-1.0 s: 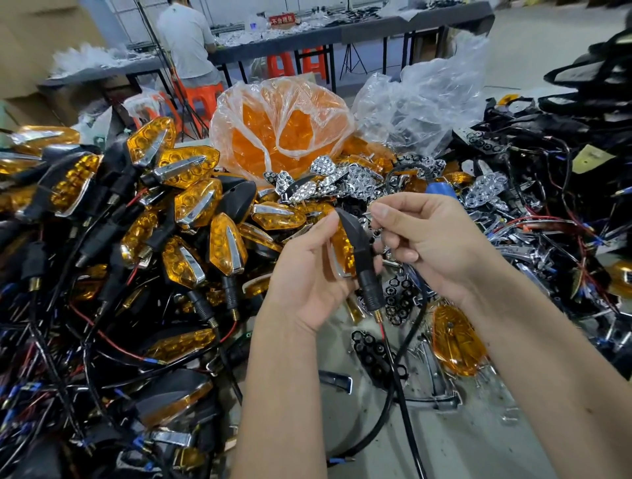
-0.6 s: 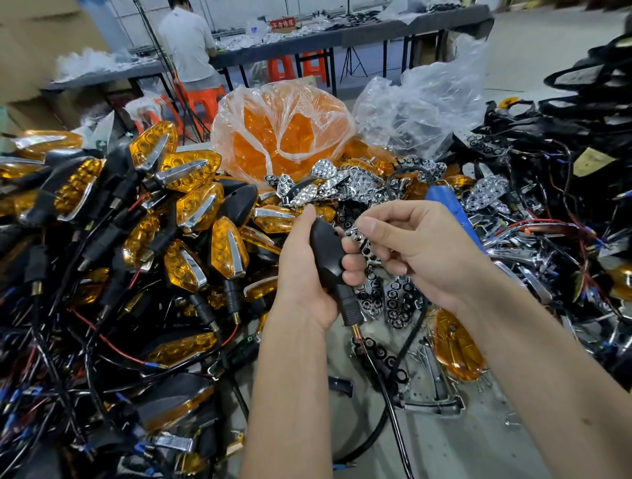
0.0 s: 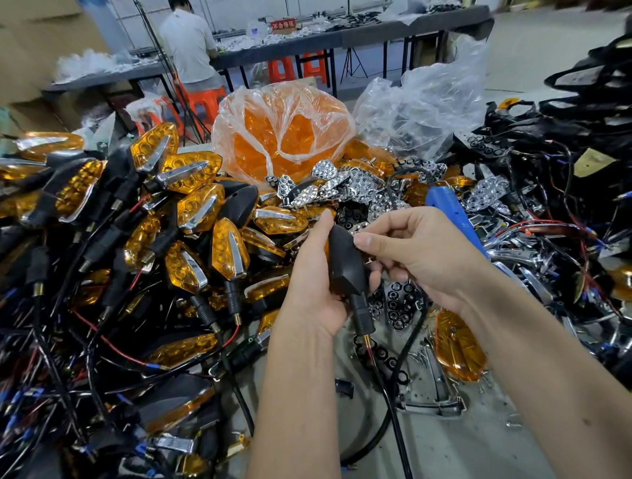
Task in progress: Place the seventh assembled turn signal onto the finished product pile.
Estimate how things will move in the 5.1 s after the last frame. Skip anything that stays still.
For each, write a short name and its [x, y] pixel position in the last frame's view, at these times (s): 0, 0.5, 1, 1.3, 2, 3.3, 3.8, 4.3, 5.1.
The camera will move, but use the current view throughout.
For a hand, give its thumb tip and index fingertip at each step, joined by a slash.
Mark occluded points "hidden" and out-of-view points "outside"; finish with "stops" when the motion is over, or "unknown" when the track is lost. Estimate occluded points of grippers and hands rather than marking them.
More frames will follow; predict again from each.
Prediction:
amber and black turn signal with cable: [345, 263] [367, 265] [377, 279] [368, 278] [374, 283] [376, 287] [371, 286] [374, 288] [345, 266]
blue electric screwdriver: [454, 215] [461, 238] [466, 256] [474, 220] [563, 185] [557, 188] [549, 194] [552, 189] [570, 177]
left hand: [338, 209]/[371, 242] [340, 212]/[389, 242] [376, 219]/[384, 256] [370, 225]/[375, 259] [372, 232]/[383, 267] [356, 234]/[369, 258] [355, 234]/[370, 260] [361, 239]/[371, 262] [351, 217]/[367, 240]
right hand: [355, 241]/[357, 244] [385, 195]/[406, 227] [431, 240]/[478, 239] [462, 189]/[452, 203] [551, 126]/[544, 150] [510, 156]/[518, 178] [504, 165]/[514, 183] [506, 165]/[514, 183] [551, 114]/[547, 148]

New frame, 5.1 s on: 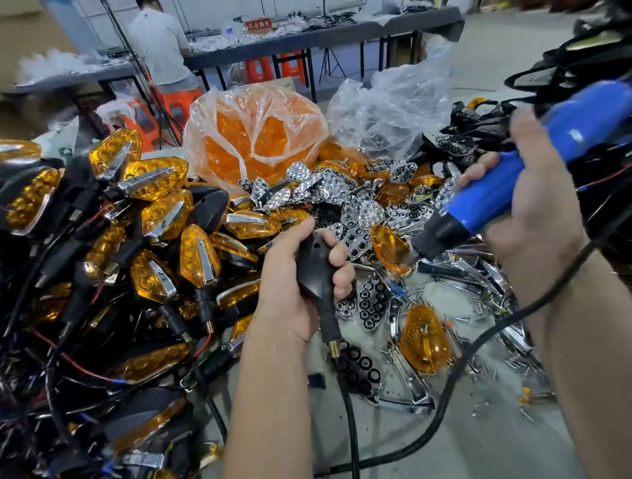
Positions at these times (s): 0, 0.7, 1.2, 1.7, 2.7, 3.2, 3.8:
amber and black turn signal with cable: [315, 269] [353, 247] [354, 218] [356, 223] [350, 240] [369, 194] [57, 177]
blue electric screwdriver: [518, 176] [439, 245] [432, 193] [432, 193] [432, 193] hidden hidden
left hand: [320, 220]/[335, 242] [335, 232]/[350, 207] [334, 211]/[352, 207] [341, 220]/[342, 196] [330, 221]/[331, 223] [330, 208]/[364, 224] outside
right hand: [504, 116]/[501, 148] [399, 201]/[427, 194] [329, 233]/[351, 226] [344, 241]/[362, 209] [342, 211]/[351, 256] [367, 157]/[335, 191] [25, 126]/[58, 145]

